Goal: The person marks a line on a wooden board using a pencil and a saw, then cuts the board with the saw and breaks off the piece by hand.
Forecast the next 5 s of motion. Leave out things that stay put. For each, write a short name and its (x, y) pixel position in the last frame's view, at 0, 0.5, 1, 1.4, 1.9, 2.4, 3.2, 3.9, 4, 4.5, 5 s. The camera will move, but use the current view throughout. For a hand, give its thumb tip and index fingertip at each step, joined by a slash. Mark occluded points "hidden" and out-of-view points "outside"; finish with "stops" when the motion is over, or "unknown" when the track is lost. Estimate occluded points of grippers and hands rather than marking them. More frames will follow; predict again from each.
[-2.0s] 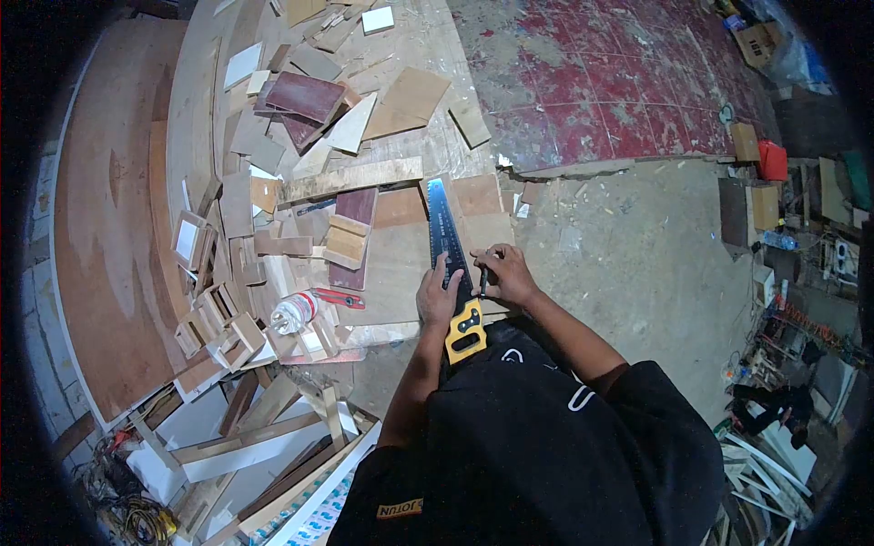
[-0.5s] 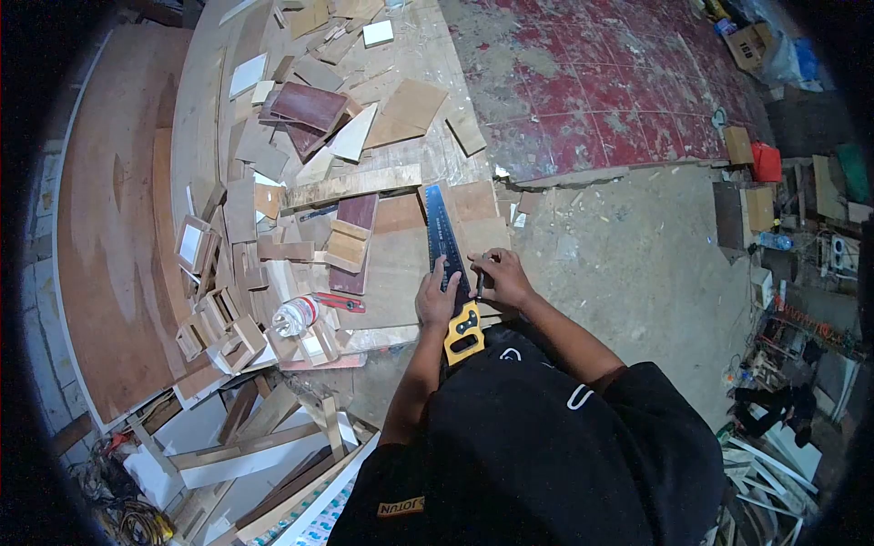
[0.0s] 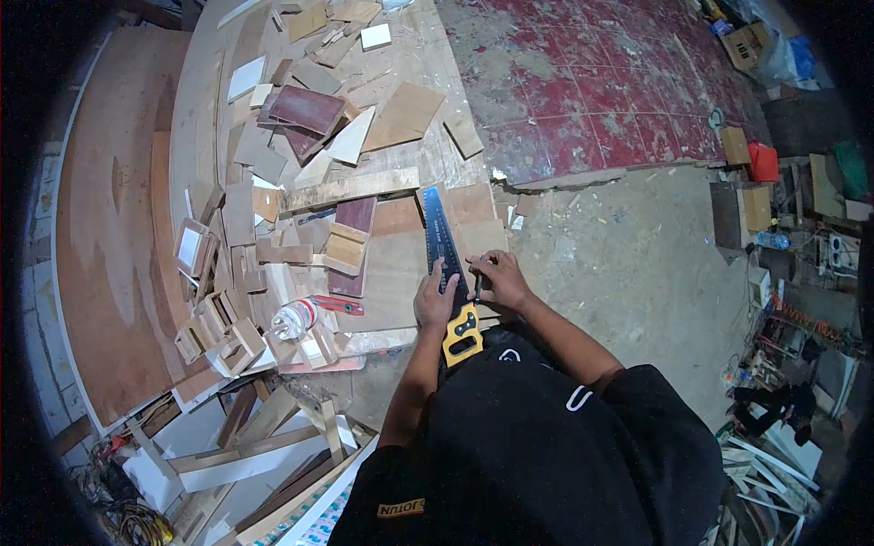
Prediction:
black pencil: (478, 283) (479, 283) (484, 285) (502, 278) (487, 283) (482, 283) (487, 307) (488, 292) stops
right hand: (472, 298)/(469, 258) (472, 298)/(467, 260) (477, 291)/(471, 261) (493, 273)/(487, 262) (476, 283)/(476, 274) (472, 283)/(472, 274) (481, 309)/(480, 300) (485, 293)/(478, 277) (483, 293)/(475, 278) (469, 303)/(469, 273) (471, 303)/(471, 274)

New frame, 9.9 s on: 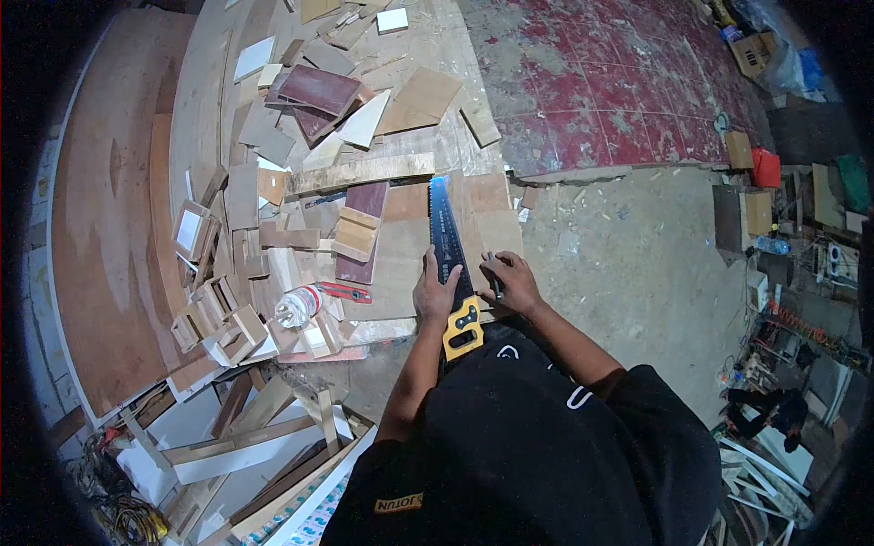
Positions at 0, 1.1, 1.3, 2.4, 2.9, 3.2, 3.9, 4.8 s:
black pencil: (496, 285) (496, 285) (496, 286) (488, 286) (486, 284) (486, 284) (482, 275) (500, 303)
right hand: (485, 293)/(484, 263) (483, 291)/(484, 262) (483, 291)/(485, 261) (479, 286)/(479, 272) (477, 286)/(478, 273) (477, 286)/(477, 273) (475, 279)/(477, 267) (491, 310)/(491, 303)

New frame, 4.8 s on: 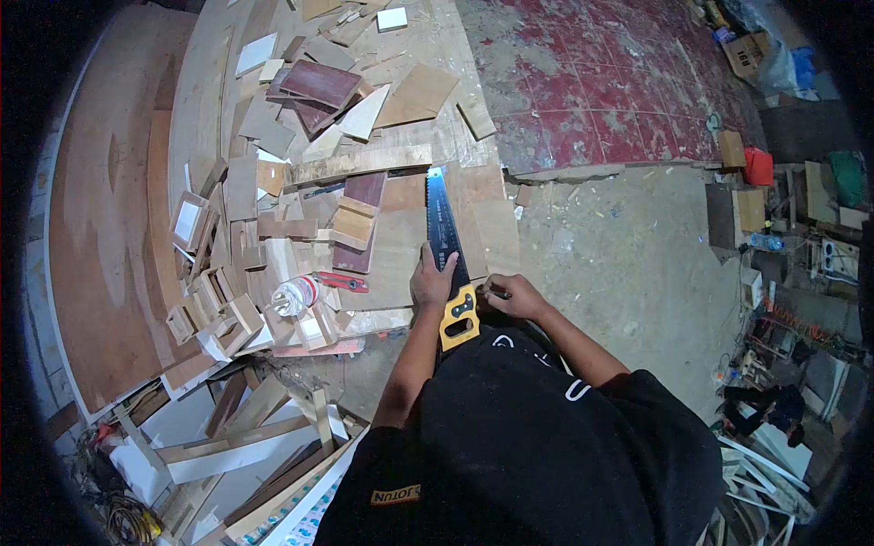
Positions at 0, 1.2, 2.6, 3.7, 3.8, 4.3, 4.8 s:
hand saw with yellow handle: (448, 255) (419, 260) (326, 252) (281, 366) (276, 357) (441, 222) (623, 302)
black pencil: (497, 291) (508, 287) (430, 240) hidden hidden hidden hidden
left hand: (454, 256)/(425, 244) (418, 248)/(388, 239) (292, 246)/(305, 245) (251, 382)/(255, 367) (250, 376)/(256, 359) (390, 203)/(410, 191) (450, 224)/(478, 214)
right hand: (488, 297)/(487, 290) (496, 291)/(505, 269) (429, 256)/(429, 238) (341, 279)/(327, 252) (354, 304)/(342, 289) (495, 312)/(493, 308) (602, 349)/(606, 344)

